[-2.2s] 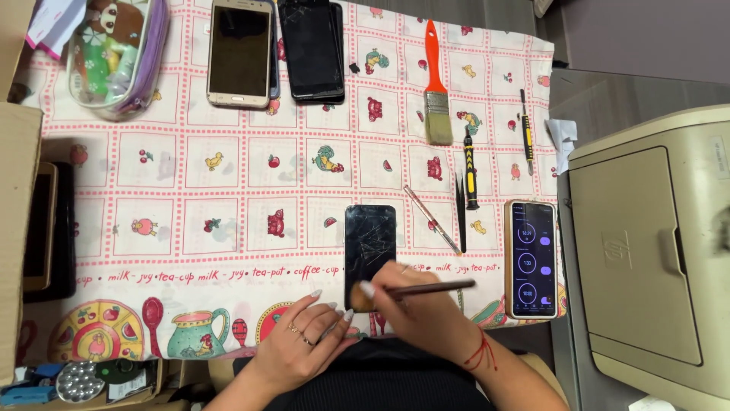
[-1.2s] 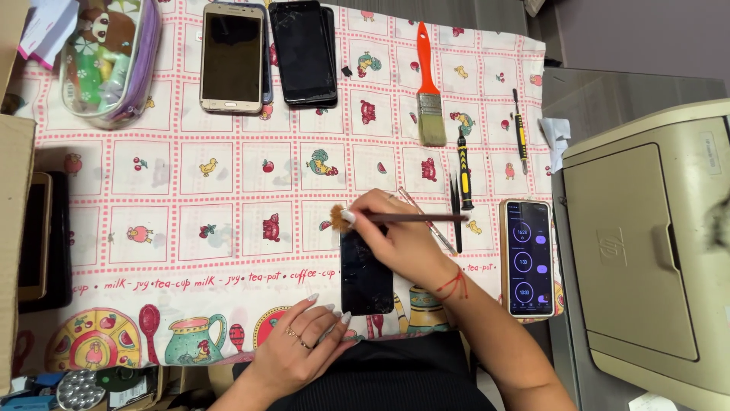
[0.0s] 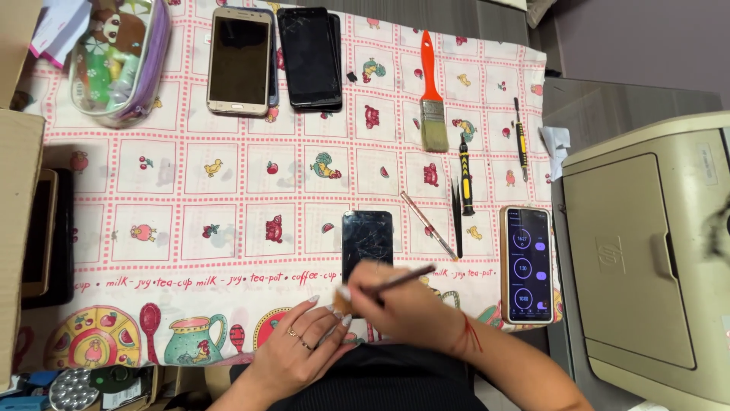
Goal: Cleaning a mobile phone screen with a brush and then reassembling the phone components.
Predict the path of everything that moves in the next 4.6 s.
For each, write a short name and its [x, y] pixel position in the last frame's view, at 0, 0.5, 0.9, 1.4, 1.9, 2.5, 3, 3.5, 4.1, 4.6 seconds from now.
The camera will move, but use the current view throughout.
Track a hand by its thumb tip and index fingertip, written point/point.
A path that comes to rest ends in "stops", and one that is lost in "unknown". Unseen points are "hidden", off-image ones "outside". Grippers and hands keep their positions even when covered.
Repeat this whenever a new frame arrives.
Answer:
thin brown-handled fan brush: [386, 283] [399, 209] [457, 206] [464, 285] [409, 304] [384, 280] [421, 227] [448, 230] [432, 311] [422, 252]
left hand: [356, 342]/[344, 326] [355, 341]/[346, 326] [355, 341]/[344, 327] [356, 342]/[345, 327] [357, 341]/[344, 328] [355, 339]/[352, 317] stops
right hand: [346, 286]/[356, 297] [353, 219]/[353, 228] [400, 206]/[397, 211] [413, 272]/[414, 284] [365, 312]/[373, 320] [345, 299]/[346, 302] [371, 211]/[367, 215] [410, 217]/[414, 230] [391, 287]/[404, 298] [377, 280]/[389, 295]

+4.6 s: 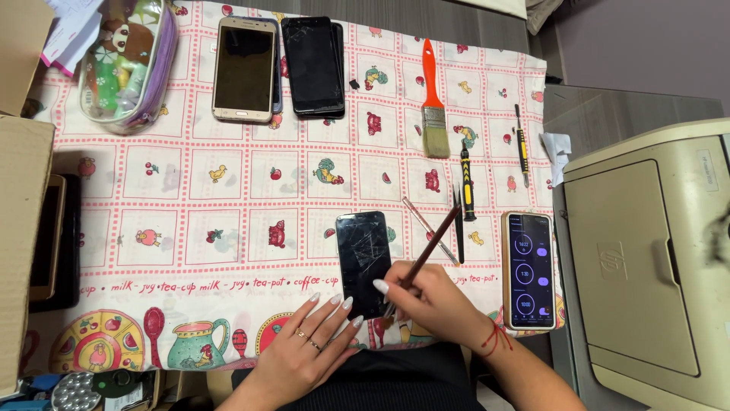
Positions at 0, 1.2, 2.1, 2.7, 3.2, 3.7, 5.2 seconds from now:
thin brown-handled fan brush: [423, 258] [409, 255] [395, 244] [400, 254] [395, 232] [432, 253] [431, 309]
right hand: [379, 286]/[390, 301] [360, 262]/[365, 278] [350, 256]/[354, 271] [356, 236]/[349, 234] [363, 230]/[361, 237] [383, 265]/[386, 280] [374, 308]/[367, 311]

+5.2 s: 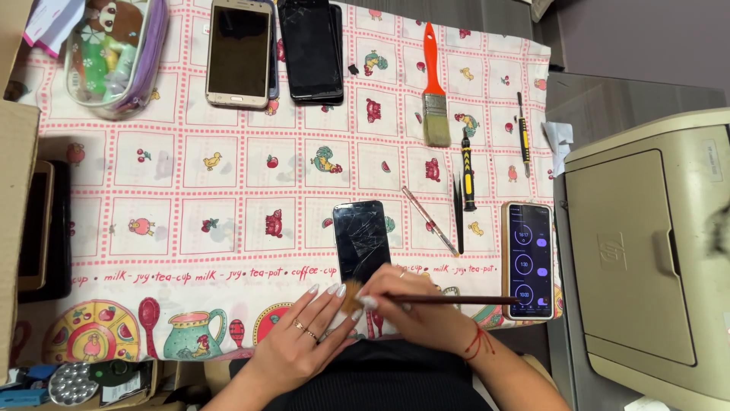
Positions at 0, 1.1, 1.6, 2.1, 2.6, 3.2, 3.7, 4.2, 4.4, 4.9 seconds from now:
thin brown-handled fan brush: [431, 299] [406, 281] [401, 186] [423, 188] [427, 202] [456, 246] [512, 209] [486, 174] stops
cracked phone with rounded corners: [363, 251] [363, 251] [363, 251] [363, 251] [363, 251] [363, 251] [363, 251] [363, 251] [373, 261] [350, 234]
left hand: [357, 339]/[356, 318] [357, 339]/[351, 318] [356, 338]/[350, 320] [356, 339]/[350, 320] [357, 339]/[350, 320] [357, 340]/[351, 320] [358, 340]/[351, 322] [360, 337]/[348, 319] [376, 327]/[362, 281] [357, 284]/[340, 243]
right hand: [373, 298]/[366, 301] [357, 290]/[362, 299] [355, 202]/[357, 213] [383, 186]/[380, 195] [374, 208]/[367, 199] [408, 247]/[401, 244] [467, 233]/[477, 211] [458, 225]/[455, 209] [401, 282]/[390, 252] [400, 267]/[380, 253]

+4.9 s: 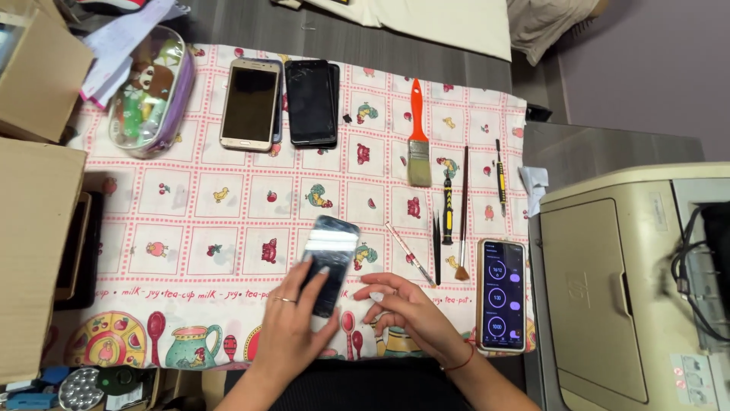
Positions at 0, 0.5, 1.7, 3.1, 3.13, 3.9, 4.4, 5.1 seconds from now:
cracked phone with rounded corners: [327, 265] [203, 226] [147, 231] stops
black smartphone: [310, 102] [310, 102] [314, 96] [355, 275] [355, 275] [353, 255] [348, 265] [348, 264]
left hand: [338, 308]/[322, 271] [226, 267]/[201, 237] [333, 131]/[293, 75] [365, 245]/[367, 232] [365, 244]/[367, 232] [346, 259]/[345, 227] [346, 269]/[352, 248] [343, 268]/[347, 235]
right hand: [376, 294]/[361, 280] [371, 277]/[362, 277] [367, 269]/[362, 269] [383, 247]/[372, 238] [383, 248]/[372, 238] [366, 261]/[352, 244] [362, 270]/[350, 256] [355, 275]/[348, 245]

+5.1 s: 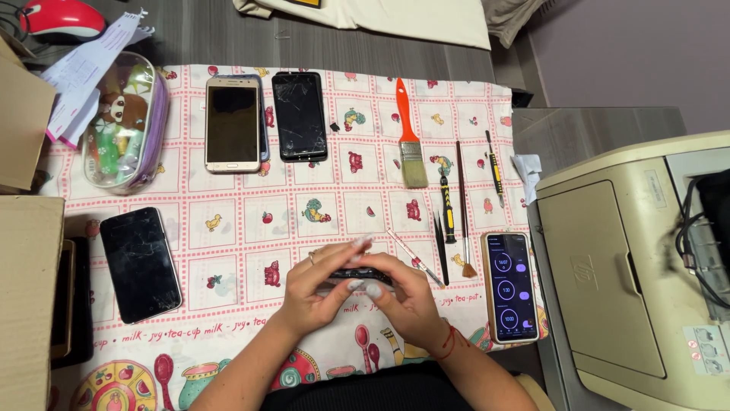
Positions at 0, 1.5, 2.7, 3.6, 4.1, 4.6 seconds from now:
black smartphone: [358, 275] [357, 260] [357, 272] [361, 247] [346, 244] [346, 245]
left hand: [356, 282]/[357, 247] [343, 262]/[340, 226] [367, 274]/[369, 265] [368, 259]/[338, 213] [342, 240]/[333, 213] [341, 242]/[334, 215]
right hand: [370, 288]/[358, 257] [387, 273]/[378, 260] [378, 271]/[370, 256] [381, 265]/[378, 249] [449, 236]/[451, 219] [434, 246]/[441, 245]

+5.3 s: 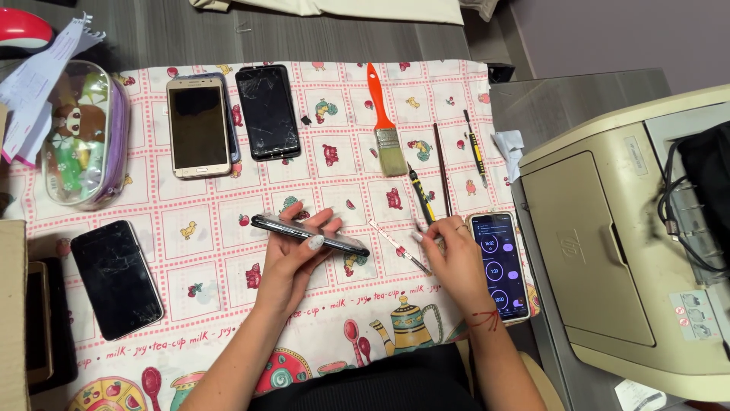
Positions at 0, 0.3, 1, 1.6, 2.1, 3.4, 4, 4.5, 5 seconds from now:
black smartphone: [310, 235] [305, 234] [304, 237] [296, 237] [298, 239] [295, 244] stops
slim yellow-black metal pry tool: [476, 148] [476, 148] [449, 206] [396, 307] [372, 319] [385, 300] [372, 292] [384, 303] [379, 334]
black tweezers: [423, 236] [424, 252] stops
left hand: [320, 242]/[302, 207] [313, 237]/[299, 208] [318, 244]/[286, 210] [313, 240]/[277, 220] [316, 240]/[279, 228] [331, 264]/[299, 219] [343, 276]/[302, 234] [340, 266]/[303, 228] [352, 277]/[311, 237]
right hand: [425, 236]/[432, 239] [467, 201]/[473, 191] [412, 214]/[418, 201] [356, 271]/[353, 270] [348, 268]/[344, 266] [339, 281]/[338, 276] [330, 278]/[330, 270] [341, 289]/[339, 276] [333, 292]/[337, 289]

